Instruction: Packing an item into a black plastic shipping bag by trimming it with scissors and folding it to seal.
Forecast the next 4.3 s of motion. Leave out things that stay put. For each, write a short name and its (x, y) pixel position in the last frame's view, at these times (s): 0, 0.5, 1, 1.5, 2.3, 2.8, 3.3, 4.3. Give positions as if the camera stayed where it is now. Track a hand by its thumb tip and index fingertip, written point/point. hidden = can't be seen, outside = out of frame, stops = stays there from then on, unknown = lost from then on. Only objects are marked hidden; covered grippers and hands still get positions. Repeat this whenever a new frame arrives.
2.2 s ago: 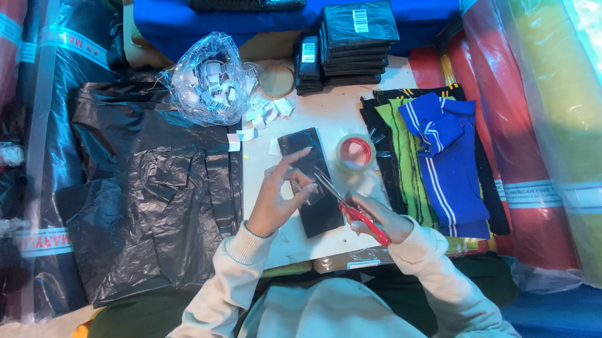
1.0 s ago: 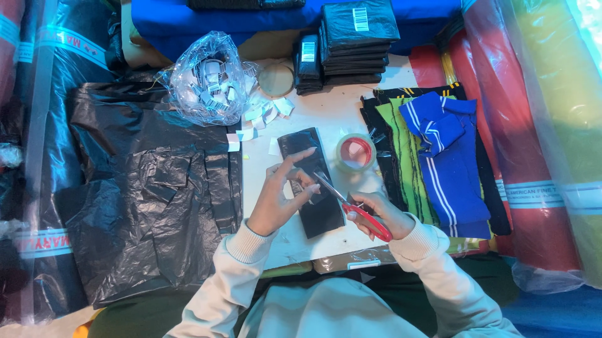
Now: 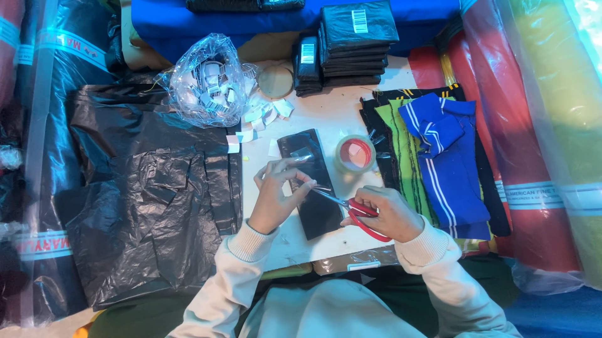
piece of clear tape: (318, 187) (298, 156) (323, 197) (328, 202) (305, 183) (305, 181) (308, 185) (328, 197)
left hand: (310, 183)/(310, 186) (303, 174)/(307, 171) (322, 191)/(327, 188) (323, 202)/(329, 198) (300, 187)/(304, 165) (299, 183)/(305, 164) (306, 183)/(311, 164) (323, 202)/(327, 171)
right hand: (342, 220)/(357, 208) (348, 223)/(348, 205) (341, 196)/(336, 186) (342, 200)/(342, 204) (379, 165)/(381, 175) (378, 164)/(379, 173) (375, 167)/(379, 174) (342, 192)/(337, 191)

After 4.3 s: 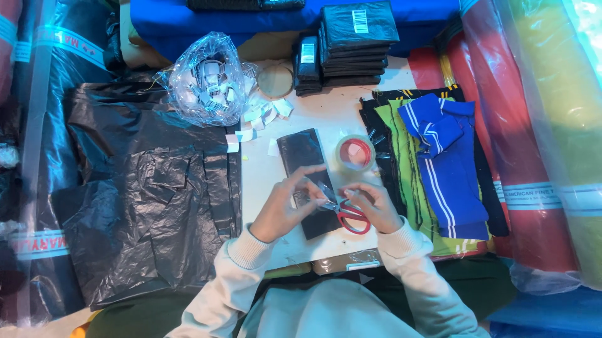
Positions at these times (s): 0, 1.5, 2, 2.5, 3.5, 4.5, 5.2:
red-handled scissors: (341, 209) (343, 210) (356, 205) (351, 213) (350, 209) (351, 208) (347, 204)
piece of clear tape: (328, 196) (319, 179) (320, 179) (320, 181) (321, 182) (321, 182) (314, 181)
left hand: (323, 202)/(328, 171) (313, 183)/(304, 147) (313, 181)/(303, 146) (313, 181)/(304, 146) (319, 186)/(311, 149) (320, 186)/(312, 154) (312, 181)/(310, 183)
right hand: (342, 192)/(337, 191) (349, 225)/(347, 207) (350, 212)/(349, 200) (345, 232)/(338, 209) (346, 224)/(342, 214) (343, 218)/(343, 214) (344, 213)/(349, 200)

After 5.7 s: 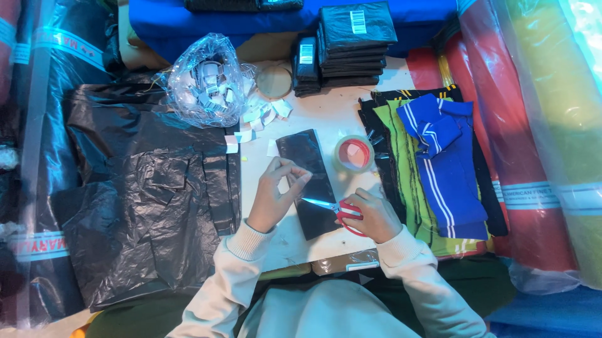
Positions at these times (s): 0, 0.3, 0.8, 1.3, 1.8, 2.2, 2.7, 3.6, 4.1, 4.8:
red-handled scissors: (340, 209) (339, 208) (343, 209) (343, 209) (343, 209) (343, 209) (343, 209) (341, 210) (356, 212) (352, 213)
piece of clear tape: (313, 177) (313, 176) (328, 194) (307, 167) (344, 171) hidden hidden (330, 175) (319, 187) (320, 185)
left hand: (307, 176)/(307, 179) (303, 172)/(314, 176) (319, 191)/(329, 190) (303, 179)/(305, 162) (331, 197)/(341, 170) (347, 190)/(366, 172) (356, 194)/(366, 172) (331, 184)/(323, 141) (313, 181)/(292, 135) (317, 181)/(305, 136)
right hand: (340, 221)/(344, 206) (344, 219)/(345, 204) (340, 195)/(340, 193) (378, 174)/(375, 177) (375, 178)/(369, 178) (374, 177)/(369, 180) (374, 180)/(369, 180) (350, 219)/(351, 204) (347, 220)/(353, 209) (346, 227)/(339, 218)

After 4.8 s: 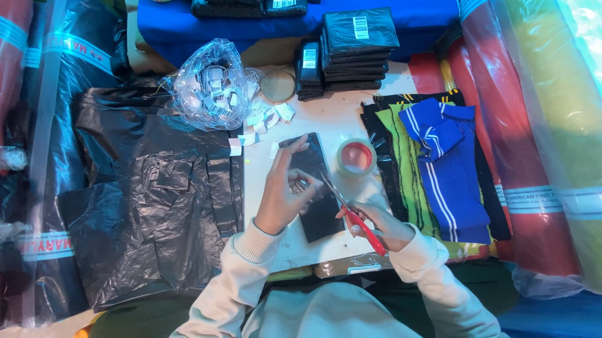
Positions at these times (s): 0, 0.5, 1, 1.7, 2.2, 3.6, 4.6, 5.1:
red-handled scissors: (352, 215) (351, 214) (352, 210) (351, 210) (356, 210) (341, 221) stops
piece of clear tape: (321, 188) (322, 189) (324, 188) (322, 189) (312, 172) (332, 192) (355, 179) (349, 180)
left hand: (318, 184)/(306, 139) (323, 186)/(313, 140) (325, 185)/(316, 139) (323, 185)/(316, 147) (312, 167)/(314, 168) (324, 179)/(327, 197) (336, 194)/(356, 173) (336, 194)/(356, 178)
right hand: (347, 230)/(340, 220) (346, 230)/(337, 217) (350, 223)/(342, 216) (343, 220)/(344, 222) (341, 215)/(345, 211) (340, 203)/(339, 192) (360, 188)/(357, 181) (367, 190)/(359, 189)

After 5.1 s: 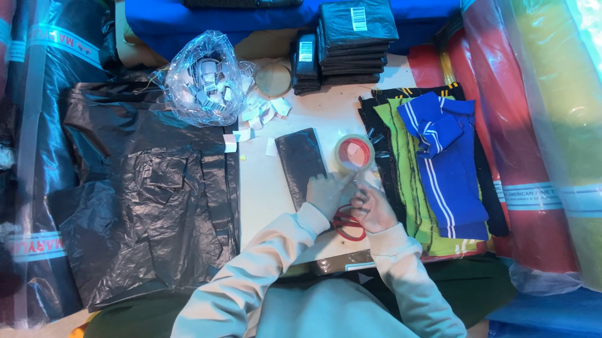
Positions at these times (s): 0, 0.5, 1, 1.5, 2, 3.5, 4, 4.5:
red-handled scissors: (342, 220) (342, 220) (342, 220) (342, 220) (338, 219) (361, 212) stops
piece of clear tape: (347, 177) (339, 178) (330, 180) (321, 184) (314, 174) (322, 185) stops
left hand: (333, 191)/(354, 175) (327, 186)/(337, 151) (312, 179)/(324, 146) (303, 177)/(315, 149) (313, 177)/(286, 123) (324, 199)/(305, 127) (323, 198)/(308, 127) (324, 197)/(311, 129)
right hand: (365, 187)/(357, 185) (363, 191)/(348, 190) (336, 192)/(335, 189) (338, 187)/(332, 182) (346, 229)/(344, 214) (360, 234)/(347, 213) (356, 222)/(352, 214) (355, 218)/(355, 215)

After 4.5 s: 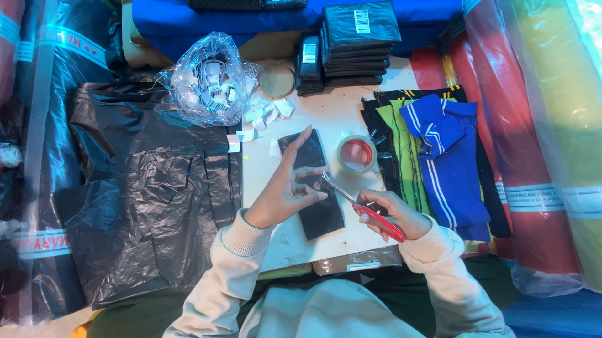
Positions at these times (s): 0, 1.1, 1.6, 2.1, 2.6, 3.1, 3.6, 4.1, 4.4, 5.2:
red-handled scissors: (362, 209) (350, 217) (339, 218) stops
piece of clear tape: (324, 183) (319, 171) (330, 186) hidden hidden hidden hidden (327, 188) (325, 186) (337, 181)
left hand: (326, 195)/(314, 128) (314, 168)/(314, 173) (319, 169)/(325, 186) (329, 166)/(321, 176) (323, 187)/(342, 172) (325, 189)/(330, 184) (328, 179)/(342, 160) (317, 173)/(327, 146) (307, 165)/(316, 148) (328, 179)/(328, 182)
right hand: (356, 218)/(357, 215) (352, 227)/(357, 212) (349, 199)/(343, 193) (341, 201)/(340, 204) (342, 195)/(347, 181) (349, 189)/(343, 187) (353, 195)/(340, 194) (334, 196)/(338, 189) (334, 196)/(336, 196) (349, 182)/(348, 187)

